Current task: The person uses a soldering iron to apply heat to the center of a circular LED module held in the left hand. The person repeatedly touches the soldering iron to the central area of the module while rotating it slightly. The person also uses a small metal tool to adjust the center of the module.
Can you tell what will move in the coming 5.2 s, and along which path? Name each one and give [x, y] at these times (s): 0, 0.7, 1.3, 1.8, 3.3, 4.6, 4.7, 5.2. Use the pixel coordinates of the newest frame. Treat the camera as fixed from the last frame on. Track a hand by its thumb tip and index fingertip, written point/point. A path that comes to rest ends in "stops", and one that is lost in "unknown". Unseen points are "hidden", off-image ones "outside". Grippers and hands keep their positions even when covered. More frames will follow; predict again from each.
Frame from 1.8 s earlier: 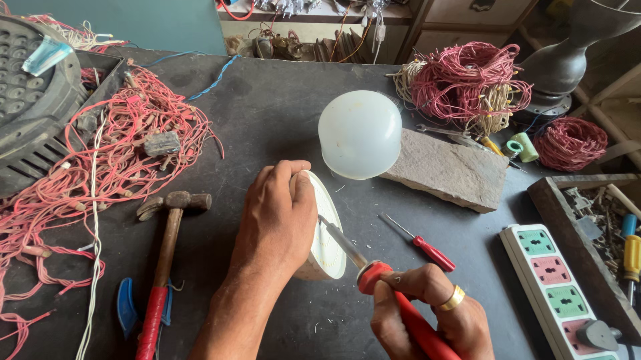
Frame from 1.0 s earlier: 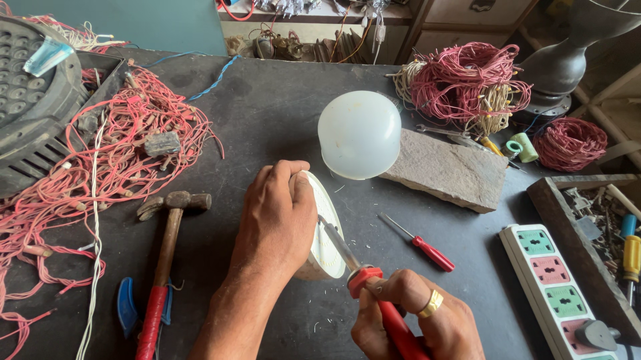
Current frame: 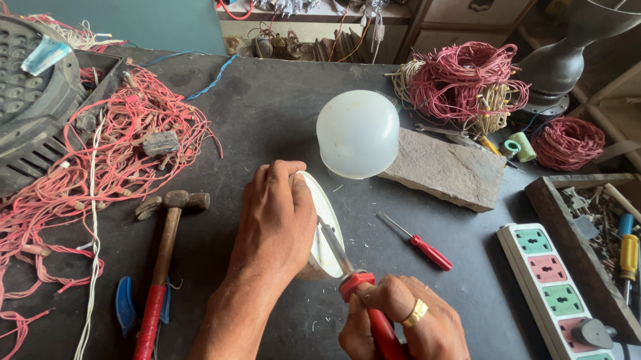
white LED bulb body with circular module: [322, 228] [323, 230] [325, 231] [319, 238] [322, 243] stops
red-handled soldering iron: [359, 287] [358, 290] [360, 294] [363, 307] [370, 310] [394, 276] [394, 274] [395, 239]
left hand: [299, 177]/[299, 164] [300, 181]/[298, 166] [305, 187]/[299, 170] [299, 189]/[290, 185] [300, 210]/[294, 192] [295, 203]/[290, 195] [296, 201]/[291, 191] [297, 199]/[294, 191]
right hand: [357, 306]/[365, 302] [356, 304]/[363, 303] [360, 302]/[366, 310] [361, 304]/[377, 315] [366, 304]/[384, 315] [392, 299]/[405, 287] [392, 296]/[404, 287] [394, 250]/[407, 250]

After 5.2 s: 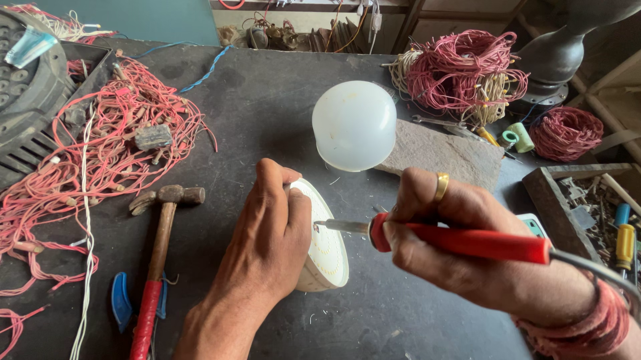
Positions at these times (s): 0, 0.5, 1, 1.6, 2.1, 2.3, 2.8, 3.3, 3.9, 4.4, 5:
white LED bulb body with circular module: [317, 238] [317, 237] [317, 238] [344, 250] [330, 249] [332, 244] [311, 250] [319, 224] [316, 220] [321, 219] [322, 213]
red-handled soldering iron: [393, 232] [395, 229] [393, 229] [383, 278] [460, 206] [448, 208] [451, 212] [438, 215] [429, 216] stops
left hand: [292, 191]/[289, 183] [293, 192]/[287, 183] [294, 194]/[289, 185] [325, 199]/[316, 192] [311, 206]/[310, 181] [317, 214]/[320, 197] [307, 196]/[310, 175] [298, 188]/[307, 169] [294, 175]/[294, 171] [301, 173]/[307, 161] [306, 196]/[303, 171]
right hand: [392, 243]/[405, 243] [399, 238]/[416, 239] [396, 238]/[407, 240] [362, 264]/[357, 255] [467, 194]/[476, 197] [457, 194]/[465, 198] [462, 196]/[465, 200] [449, 200]/[455, 203] [438, 203]/[445, 204] stops

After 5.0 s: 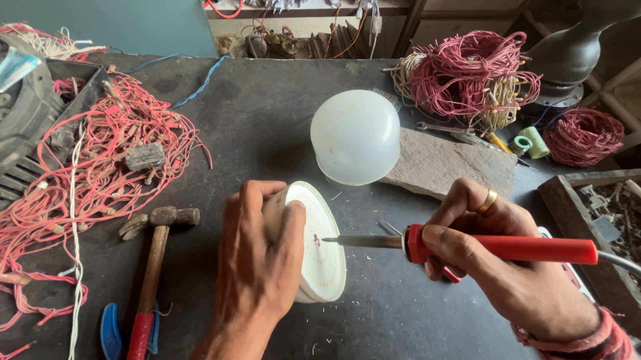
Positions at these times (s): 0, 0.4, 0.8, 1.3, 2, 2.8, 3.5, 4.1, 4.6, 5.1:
white LED bulb body with circular module: [314, 243] [314, 232] [313, 230] [314, 228] [314, 227] [310, 230] [313, 228] [306, 225] stops
red-handled soldering iron: [425, 244] [414, 249] [409, 254] [400, 266] [390, 280] [462, 223] [463, 225] [403, 264] [399, 270] [396, 278]
left hand: [296, 224]/[291, 198] [286, 197]/[269, 176] [284, 194]/[269, 176] [285, 194]/[270, 176] [286, 200]/[274, 183] [285, 206]/[270, 181] [285, 204]/[272, 173] [282, 216]/[269, 202] [288, 214]/[271, 191] [284, 211]/[266, 185]
right hand: [436, 231]/[443, 233] [428, 238]/[436, 241] [424, 243]/[437, 251] [408, 261]/[423, 265] [404, 274]/[421, 293] [481, 211]/[487, 225] [485, 209]/[491, 224] [421, 245]/[430, 263] [420, 252]/[428, 271] [423, 260]/[425, 278]

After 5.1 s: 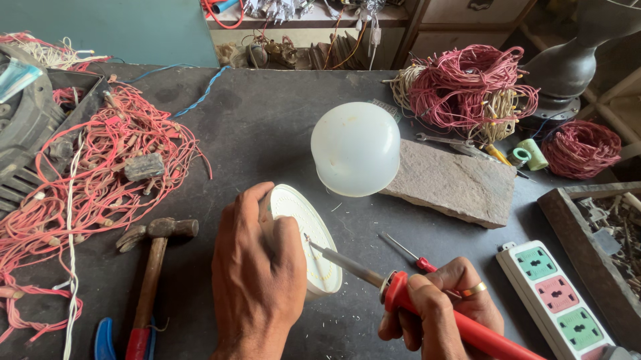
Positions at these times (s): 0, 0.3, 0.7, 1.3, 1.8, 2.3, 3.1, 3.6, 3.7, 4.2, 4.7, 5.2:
red-handled soldering iron: [400, 293] [400, 294] [401, 293] [396, 296] [399, 296] [397, 300] [398, 300] [396, 299] [400, 297] [446, 260] [504, 220] [501, 248]
left hand: [289, 225]/[271, 199] [288, 228]/[269, 201] [290, 230]/[272, 205] [284, 223]/[267, 199] [286, 223]/[269, 198] [289, 222]/[270, 197] [292, 228]/[275, 209] [291, 226]/[273, 202] [291, 228]/[276, 208] [288, 222]/[274, 198] [278, 211]/[266, 186] [280, 215]/[268, 191]
right hand: [426, 274]/[429, 293] [426, 277]/[429, 295] [427, 279]/[432, 296] [422, 282]/[428, 298] [425, 282]/[430, 298] [419, 286]/[425, 302] [424, 287]/[427, 302] [422, 285]/[425, 300] [426, 291]/[428, 304] [473, 262]/[465, 275] [522, 215]/[511, 224] [522, 240]/[526, 255]

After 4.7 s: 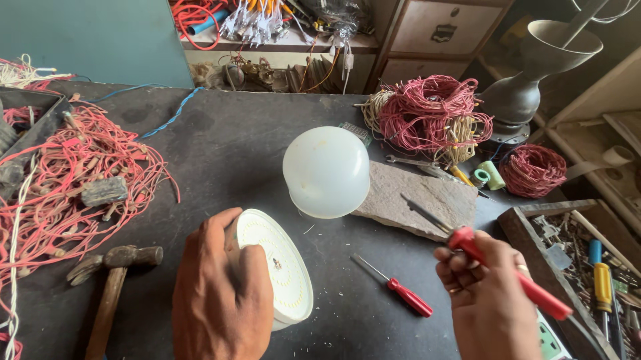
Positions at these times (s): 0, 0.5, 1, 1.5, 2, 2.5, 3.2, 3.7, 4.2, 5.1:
red-handled soldering iron: [466, 242] [464, 269] [480, 254] [383, 314] [375, 317] [369, 318] [371, 321] [375, 322] [372, 321] [369, 320]
left hand: [245, 241]/[233, 215] [248, 245]/[236, 220] [256, 245]/[246, 242] [250, 256]/[244, 243] [250, 259]/[241, 250] [253, 247]/[237, 225] [256, 252]/[244, 252] [252, 256]/[242, 243] [252, 252]/[236, 221] [255, 249]/[236, 222]
right hand: [481, 237]/[472, 245] [482, 261]/[486, 275] [501, 246]/[490, 254] [403, 300]/[410, 316] [396, 304]/[403, 321] [390, 309]/[395, 327] [395, 305]/[400, 325] [397, 310]/[403, 330] [394, 312]/[400, 327] [391, 308]/[397, 324]

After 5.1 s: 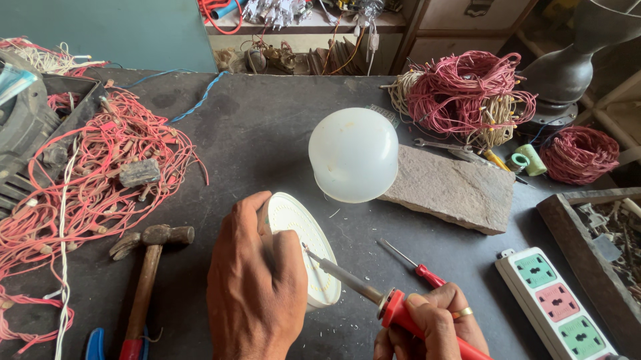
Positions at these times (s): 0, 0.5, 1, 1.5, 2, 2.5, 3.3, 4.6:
white LED bulb body with circular module: [306, 250] [306, 252] [306, 252] [303, 257] [295, 278] [279, 281] [290, 259] [301, 277]
red-handled soldering iron: [397, 309] [399, 310] [396, 313] [397, 314] [401, 318] [407, 318] [441, 274] [413, 325]
left hand: [282, 234]/[263, 208] [277, 237]/[261, 209] [280, 233]/[263, 206] [294, 245]/[291, 209] [289, 258]/[266, 196] [278, 257]/[288, 217] [256, 250]/[239, 207] [296, 293]/[282, 217]
right hand: [419, 298]/[426, 315] [422, 299]/[430, 317] [420, 302]/[427, 321] [421, 306]/[429, 322] [426, 305]/[432, 324] [432, 299]/[442, 317] [467, 270]/[475, 277] [442, 318]/[445, 324]

